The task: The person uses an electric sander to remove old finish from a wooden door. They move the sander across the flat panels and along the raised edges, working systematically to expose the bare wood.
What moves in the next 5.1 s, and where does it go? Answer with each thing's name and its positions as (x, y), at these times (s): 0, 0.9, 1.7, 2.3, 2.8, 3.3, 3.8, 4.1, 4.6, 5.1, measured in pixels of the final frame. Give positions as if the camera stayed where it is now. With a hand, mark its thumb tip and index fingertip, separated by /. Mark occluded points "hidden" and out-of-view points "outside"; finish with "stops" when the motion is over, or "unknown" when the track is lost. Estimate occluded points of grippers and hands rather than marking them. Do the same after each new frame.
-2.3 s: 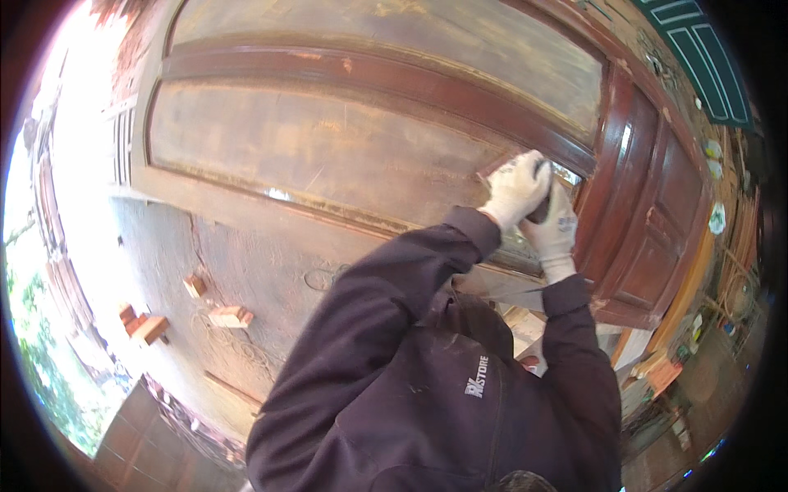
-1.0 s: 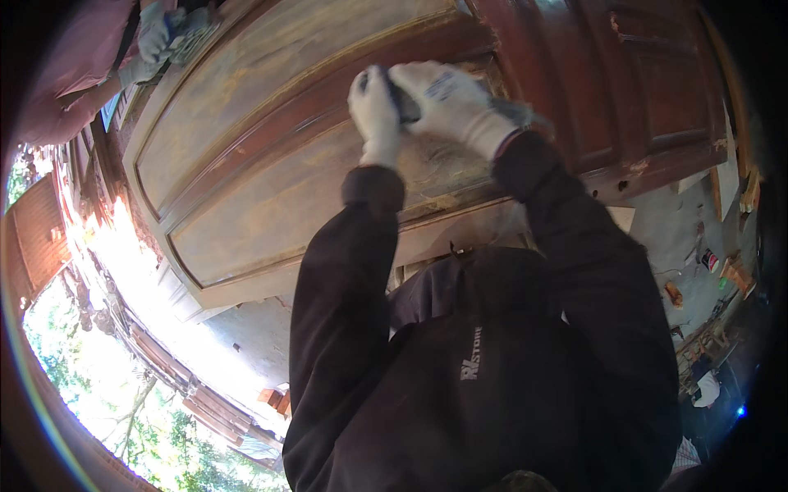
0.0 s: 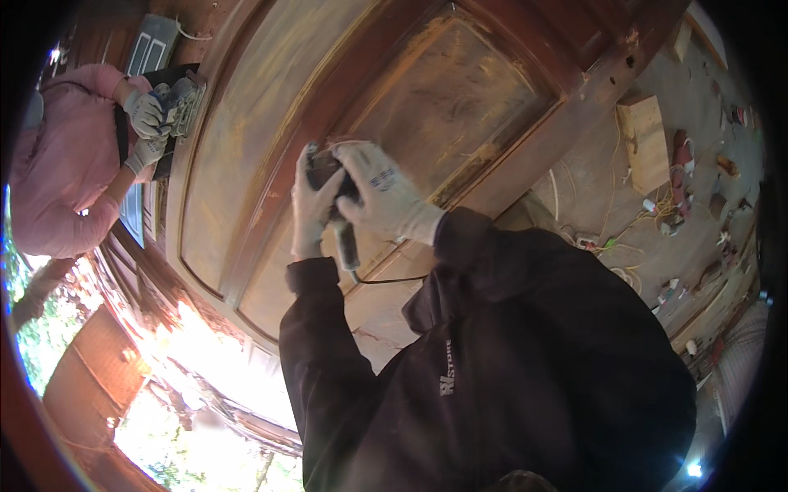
corded electric sheet sander: (335, 182) (439, 33) (421, 50) (421, 30) (443, 35) (486, 42) (475, 25) (466, 109) (406, 95) (382, 101)
left hand: (339, 169)/(314, 146) (433, 6)/outside (436, 72)/(409, 25) (461, 37)/(420, 3) (481, 47)/(441, 11) (524, 58)/(482, 13) (512, 33)/outside (480, 144)/(442, 84) (421, 126)/(392, 94) (400, 134)/(368, 99)
right hand: (343, 205)/(334, 161) (431, 10)/outside (408, 31)/(406, 30) (416, 4)/(414, 10) (432, 14)/(426, 21) (477, 22)/(471, 25) outside/(457, 1) (468, 85)/(470, 78) (396, 88)/(403, 68) (372, 97)/(380, 83)

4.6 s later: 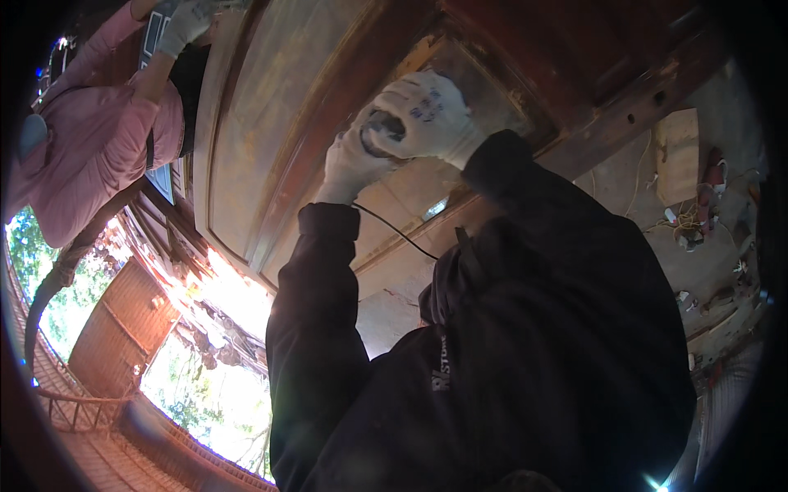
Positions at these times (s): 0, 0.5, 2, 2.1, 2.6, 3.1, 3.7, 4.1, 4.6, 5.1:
corded electric sheet sander: (388, 133) (366, 138) (417, 94) (410, 97) (379, 116) (387, 133) (409, 104) (429, 138) (439, 139) (471, 146)
left hand: (405, 158)/(381, 121) (385, 165)/(359, 125) (436, 121)/(402, 75) (427, 126)/(396, 82) (399, 136)/(370, 97) (408, 155)/(375, 104) (415, 138)/(386, 87) (418, 161)/(398, 127) (436, 164)/(418, 123) (475, 180)/(447, 126)
right hand: (371, 139)/(381, 112) (349, 146)/(361, 124) (405, 81)/(402, 59) (394, 89)/(392, 68) (363, 108)/(368, 85) (378, 122)/(381, 101) (400, 101)/(405, 80) (419, 129)/(432, 111) (428, 133)/(436, 106) (465, 138)/(469, 116)

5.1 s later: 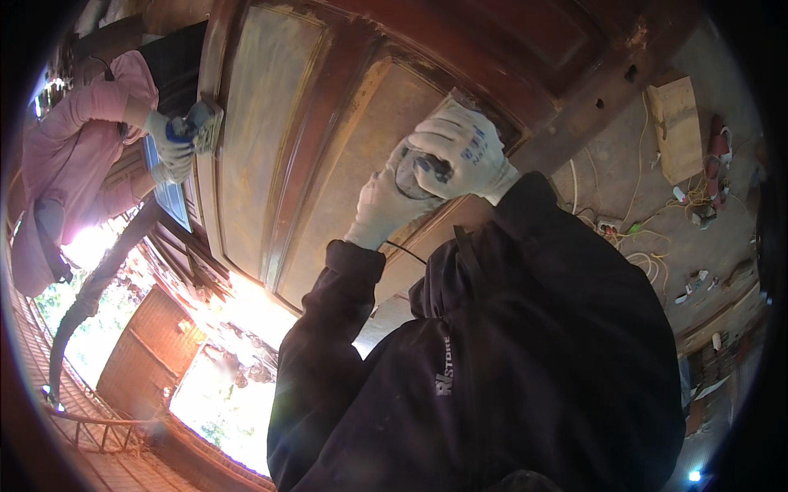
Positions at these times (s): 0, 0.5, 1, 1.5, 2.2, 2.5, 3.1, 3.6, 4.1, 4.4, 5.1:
corded electric sheet sander: (424, 165) (417, 153) (355, 132) (384, 219) (394, 219) (389, 202) (423, 125) (351, 265) (399, 236) (477, 168) (331, 243)
left hand: (437, 195)/(407, 146) (431, 184)/(403, 143) (384, 162)/(367, 133) (402, 239)/(382, 208) (411, 242)/(380, 197) (407, 227)/(380, 188) (446, 151)/(398, 113) (367, 267)/(343, 248) (409, 241)/(385, 213) (468, 174)/(456, 148) (340, 241)/(324, 235)
right hand: (409, 161)/(410, 139) (406, 151)/(404, 128) (344, 138)/(343, 116) (376, 220)/(366, 204) (384, 219)/(378, 205) (379, 208)/(374, 192) (421, 100)/(406, 87) (336, 265)/(328, 259) (415, 246)/(378, 227) (513, 175)/(457, 151) (340, 255)/(313, 241)

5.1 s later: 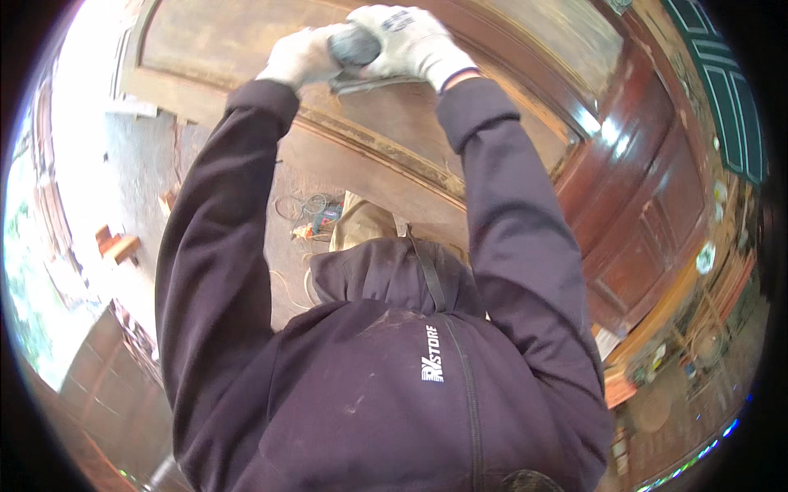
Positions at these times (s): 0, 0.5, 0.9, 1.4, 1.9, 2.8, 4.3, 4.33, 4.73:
corded electric sheet sander: (353, 57) (515, 98) (411, 52) (530, 167) (396, 95) (443, 170) (412, 233) (428, 239) (544, 253)
left hand: (353, 66)/(349, 39) (488, 89)/(491, 74) (397, 59)/(399, 34) (518, 157)/(520, 141) (390, 86)/(390, 76) (438, 161)/(439, 155) (398, 244)/(414, 192) (411, 251)/(425, 201) (531, 288)/(518, 236)
right hand: (357, 79)/(360, 32) (486, 159)/(527, 146) (464, 173)/(484, 142) (534, 189)/(545, 138) (399, 111)/(390, 63) (449, 198)/(455, 146) (404, 254)/(429, 220) (417, 264)/(448, 230) (547, 252)/(578, 246)

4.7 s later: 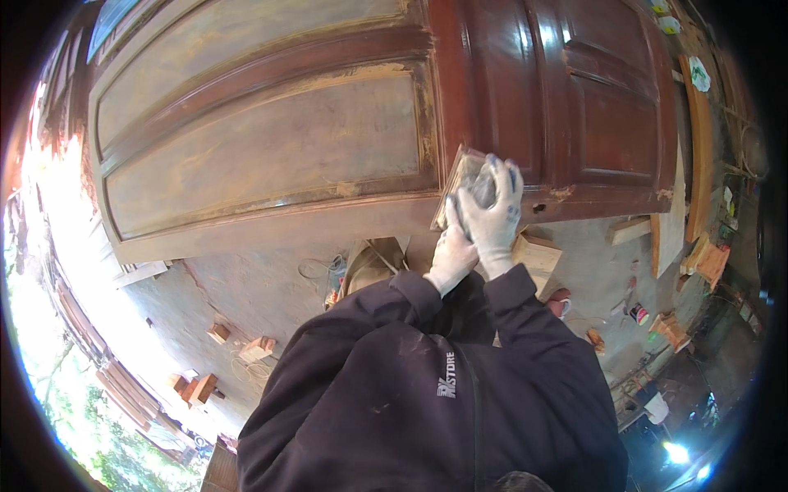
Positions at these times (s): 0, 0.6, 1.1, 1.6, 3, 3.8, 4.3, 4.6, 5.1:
corded electric sheet sander: (472, 191) (473, 55) (475, 198) (468, 77) (470, 38) (490, 206) (481, 37) (477, 83) (463, 167)
left hand: (492, 232)/(445, 193) (515, 80)/(449, 72) (474, 241)/(443, 200) (504, 59)/(483, 37) (508, 14)/outside (527, 239)/(524, 185) (521, 7)/outside (529, 80)/(509, 40) (498, 200)/(483, 148)
right hand: (464, 188)/(493, 157) (463, 39)/(484, 9) (469, 202)/(489, 161) (454, 82)/(461, 48) (455, 34)/(466, 1) (463, 224)/(483, 198) (469, 43)/(478, 14) unknown

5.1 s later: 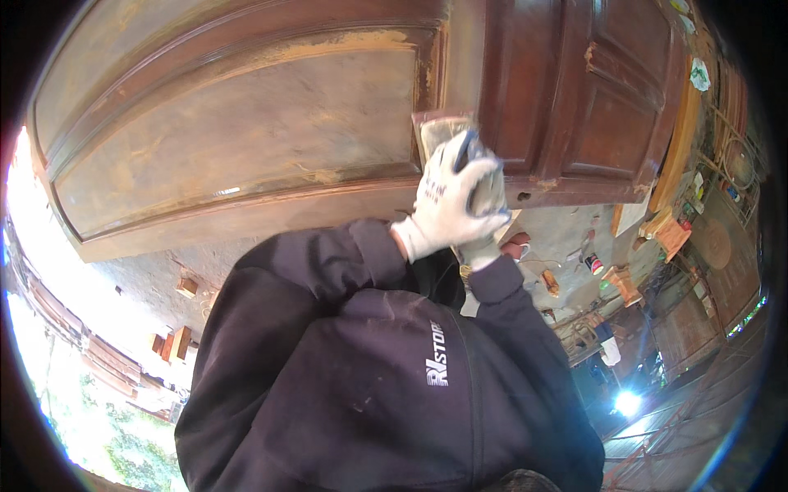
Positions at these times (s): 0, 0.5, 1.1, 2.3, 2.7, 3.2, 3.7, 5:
corded electric sheet sander: (468, 178) (502, 29) (459, 218) (470, 219) (497, 90) (498, 146) (464, 176) (501, 103)
left hand: (499, 217)/(495, 164) outside (486, 260)/(488, 216) (498, 257)/(500, 213) (559, 118)/(546, 56) (539, 176)/(537, 120) (496, 219)/(494, 167) (550, 128)/(536, 69)

